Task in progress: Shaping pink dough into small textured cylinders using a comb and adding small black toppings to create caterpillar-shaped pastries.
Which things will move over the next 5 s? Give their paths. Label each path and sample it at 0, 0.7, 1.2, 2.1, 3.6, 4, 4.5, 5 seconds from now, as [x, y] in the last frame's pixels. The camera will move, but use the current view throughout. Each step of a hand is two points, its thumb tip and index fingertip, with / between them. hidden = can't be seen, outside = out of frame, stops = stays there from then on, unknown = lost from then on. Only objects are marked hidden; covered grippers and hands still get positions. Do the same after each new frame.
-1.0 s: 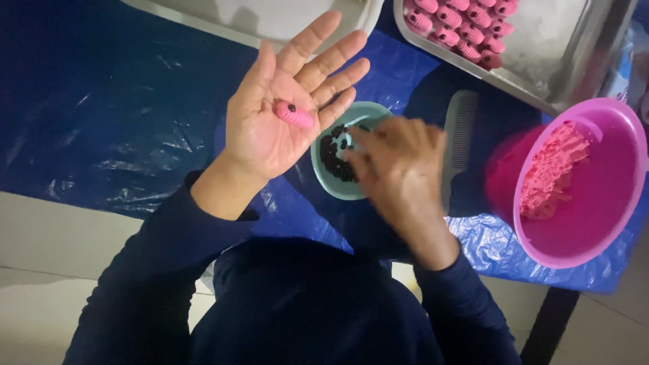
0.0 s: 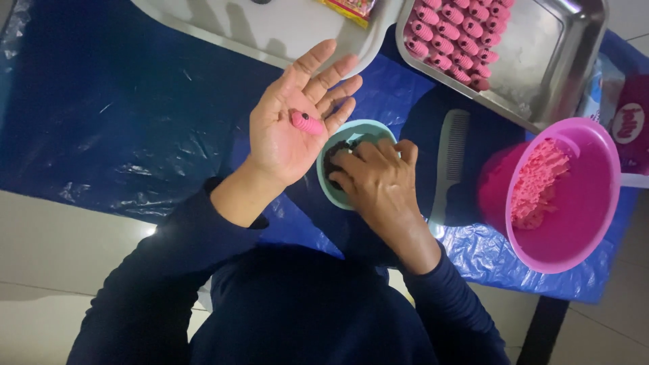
pink caterpillar-shaped dough piece: [307, 123] [315, 133] [319, 136] [318, 130] outside outside outside outside
left hand: [297, 78]/[332, 48] [299, 80]/[346, 63] [316, 101]/[373, 87] [306, 82]/[347, 51] [281, 47]/[343, 37] [277, 53]/[335, 45] [279, 53]/[335, 48] [277, 61]/[333, 55]
right hand: [337, 165]/[344, 166] [312, 145]/[317, 143] [311, 146]/[328, 127] [326, 136]/[329, 125] outside outside outside outside

